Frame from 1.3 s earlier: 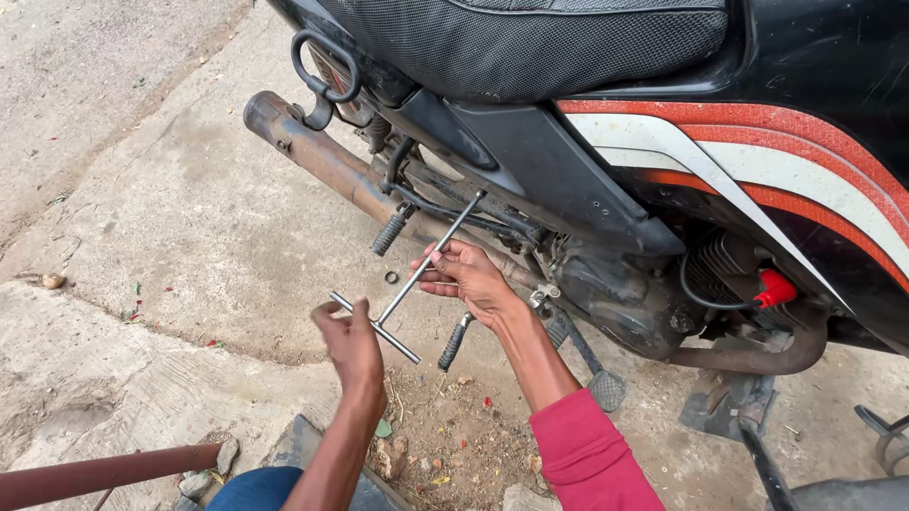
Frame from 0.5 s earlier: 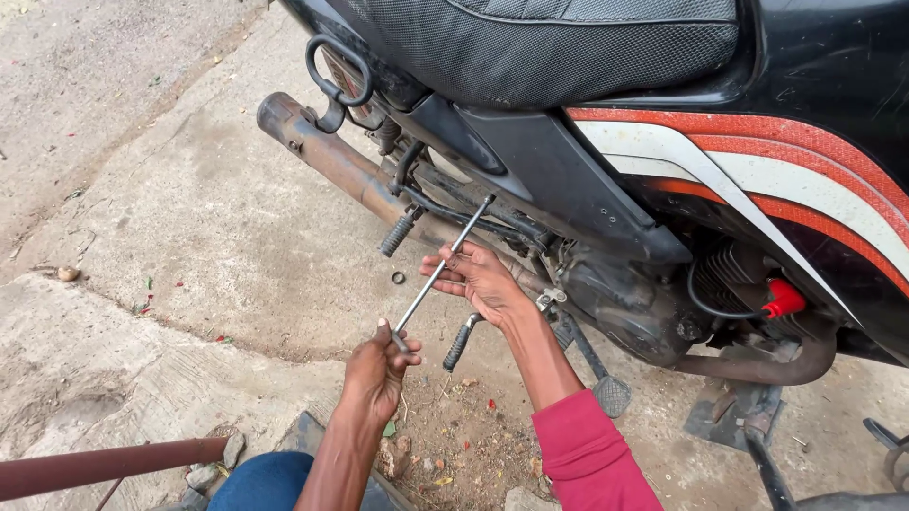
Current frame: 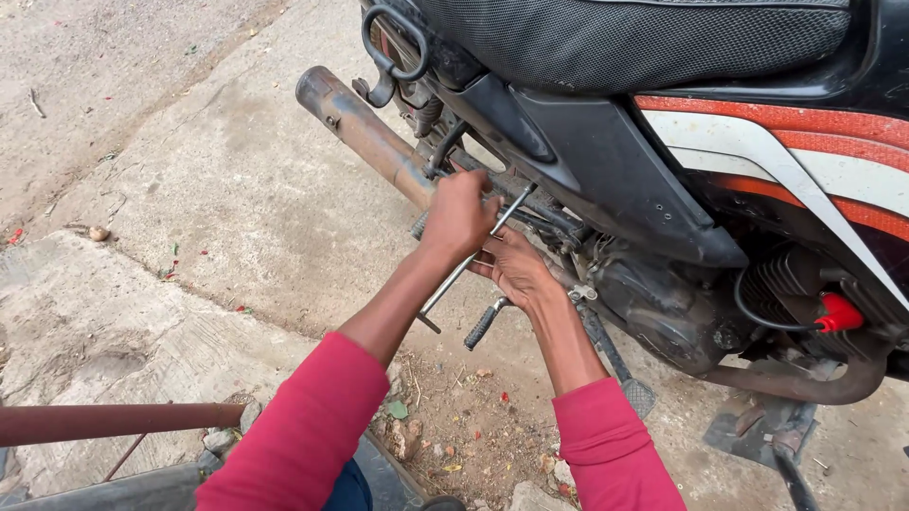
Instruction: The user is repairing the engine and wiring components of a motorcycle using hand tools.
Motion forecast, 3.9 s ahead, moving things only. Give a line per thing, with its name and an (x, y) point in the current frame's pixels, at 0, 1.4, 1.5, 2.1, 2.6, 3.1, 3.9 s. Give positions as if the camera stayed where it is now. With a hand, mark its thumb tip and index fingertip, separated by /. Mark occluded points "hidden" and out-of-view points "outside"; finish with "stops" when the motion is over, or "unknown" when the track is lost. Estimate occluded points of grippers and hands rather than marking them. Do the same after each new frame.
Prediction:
left hand: (499, 201)/(487, 191) (529, 178)/(517, 168) (533, 182)/(522, 171) (536, 178)/(520, 154) (531, 179)/(519, 166) (526, 180)/(523, 169) (523, 176)/(529, 165)
right hand: (472, 233)/(468, 228) (463, 240)/(467, 241) (460, 241)/(458, 234) (470, 255)/(470, 237) (472, 255)/(470, 245) (476, 257)/(475, 247) (476, 258)/(472, 237)

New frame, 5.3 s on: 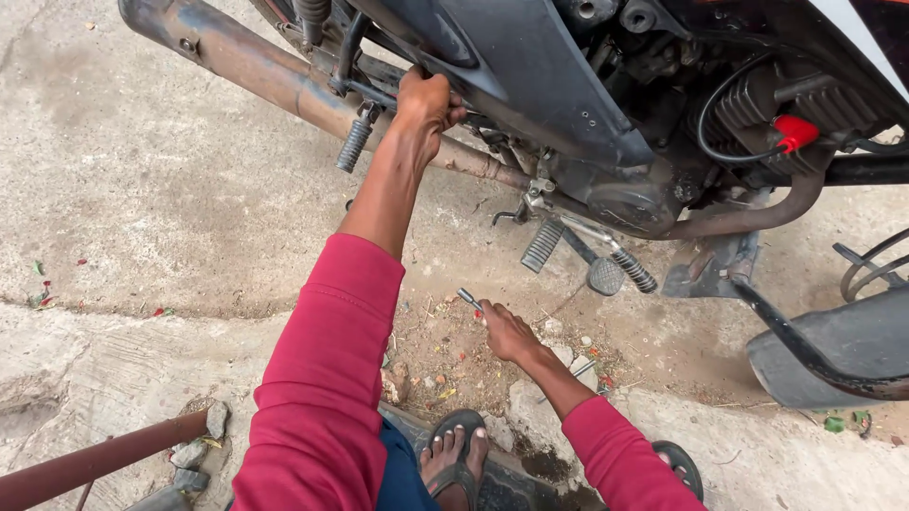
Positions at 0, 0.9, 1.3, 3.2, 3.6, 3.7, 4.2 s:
metal T-handle socket wrench: (523, 338) (693, 231) (690, 246) hidden (634, 368) (599, 362) (376, 407)
dark grey motorcycle side panel: (525, 78) (476, 77) (465, 106) (587, 195) (470, 339) (368, 406) outside
left hand: (442, 84)/(442, 76) (368, 44)/(388, 65) (350, 45)/(366, 96) (472, 188)/(471, 194) (334, 370)/(357, 368) (270, 433)/(296, 432) outside
right hand: (498, 331)/(484, 303) (588, 199)/(607, 162) (556, 228)/(568, 206) unknown

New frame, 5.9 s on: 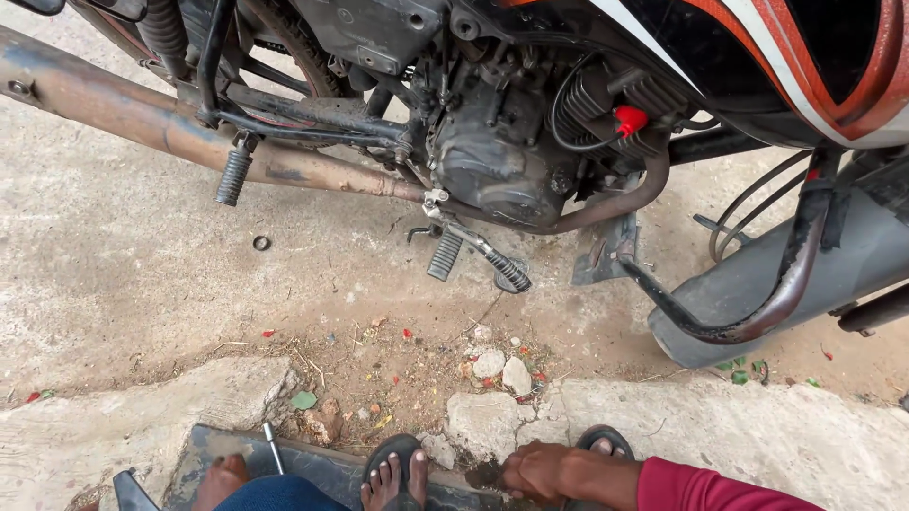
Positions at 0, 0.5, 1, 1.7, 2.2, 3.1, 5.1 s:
yellow screwdriver with green handle: hidden outside outside (637, 286) (532, 193) (537, 173) (514, 195)
right hand: (525, 488)/(518, 480) (538, 500)/(522, 495) outside (684, 252)/(669, 250) (520, 254)/(498, 240) (545, 242)/(545, 214) unknown

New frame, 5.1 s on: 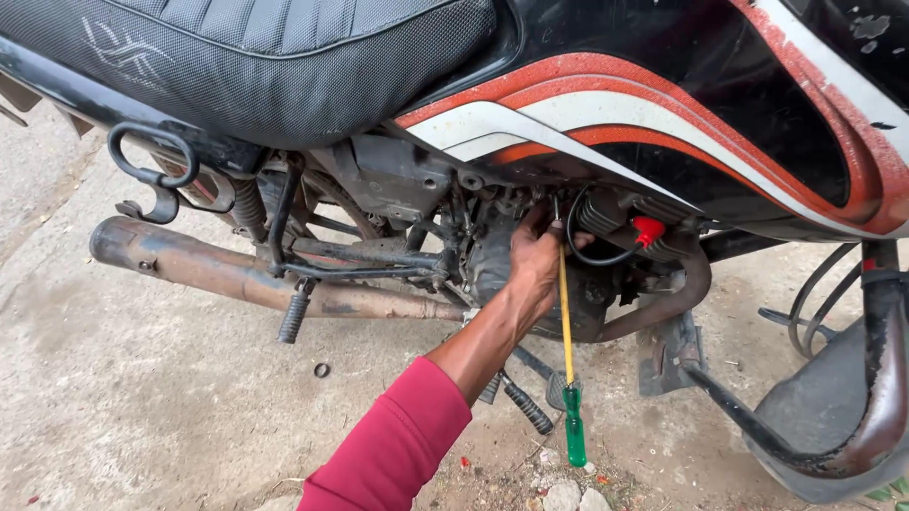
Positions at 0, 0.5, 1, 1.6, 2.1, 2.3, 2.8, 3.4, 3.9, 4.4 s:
yellow screwdriver with green handle: (567, 334) (566, 317) (578, 314) (567, 331) (579, 323) (579, 316) (582, 317) (573, 312) stops
left hand: (560, 218)/(551, 201) (564, 209)/(559, 190) (583, 209)/(580, 189) (562, 220)/(561, 200) (560, 215)/(557, 198) (555, 215)/(553, 198) (558, 216)/(548, 197) (558, 217)/(556, 194) (546, 222)/(546, 201) (540, 213)/(548, 202)

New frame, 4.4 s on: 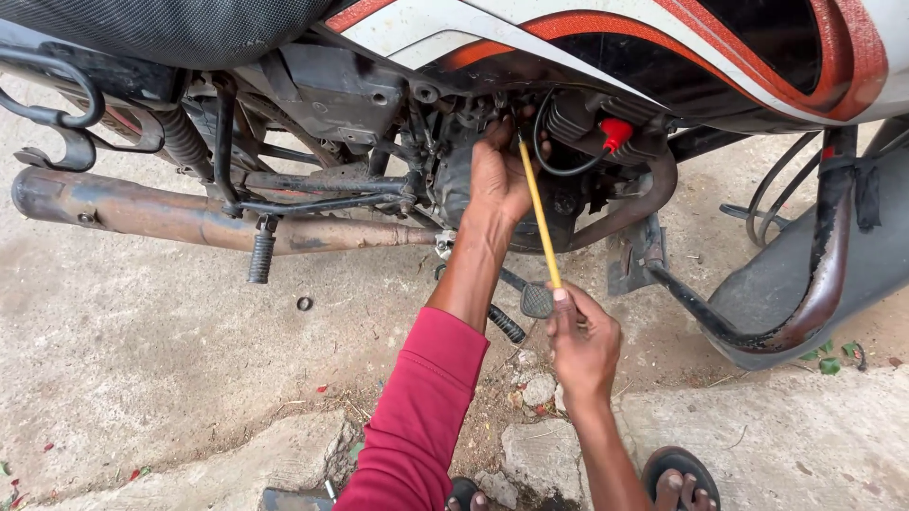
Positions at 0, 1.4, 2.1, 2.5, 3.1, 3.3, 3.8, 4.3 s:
left hand: (507, 120)/(516, 108) (520, 116)/(519, 113) (523, 116)/(524, 112) (520, 116)/(520, 112) (520, 120)/(524, 107) (526, 116)/(529, 103) stops
right hand: (556, 293)/(553, 283) (554, 301)/(552, 282) (585, 291)/(537, 300) (573, 288)/(540, 285) (567, 294)/(546, 293) (576, 287)/(574, 283) (580, 286)/(554, 297) (573, 286)/(545, 282)

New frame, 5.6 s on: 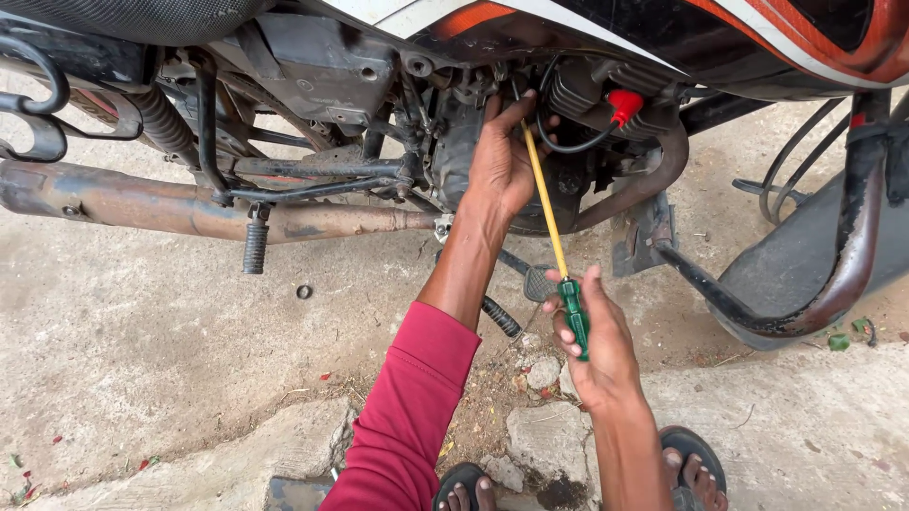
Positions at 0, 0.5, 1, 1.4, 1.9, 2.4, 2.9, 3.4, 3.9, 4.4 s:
left hand: (527, 101)/(520, 84) (529, 103)/(525, 88) (524, 109)/(526, 90) (504, 99)/(517, 96) (500, 105)/(508, 97) (500, 107)/(510, 97) (492, 102)/(507, 94) (493, 103)/(508, 92) (507, 104)/(516, 90) (506, 101)/(511, 87)
right hand: (576, 281)/(559, 272) (586, 280)/(550, 292) (550, 286)/(539, 289) (582, 279)/(540, 284) (563, 289)/(559, 274) (565, 286)/(542, 276) (577, 285)/(559, 279) (553, 286)/(552, 271) (545, 289)/(555, 261) (559, 283)/(566, 255)

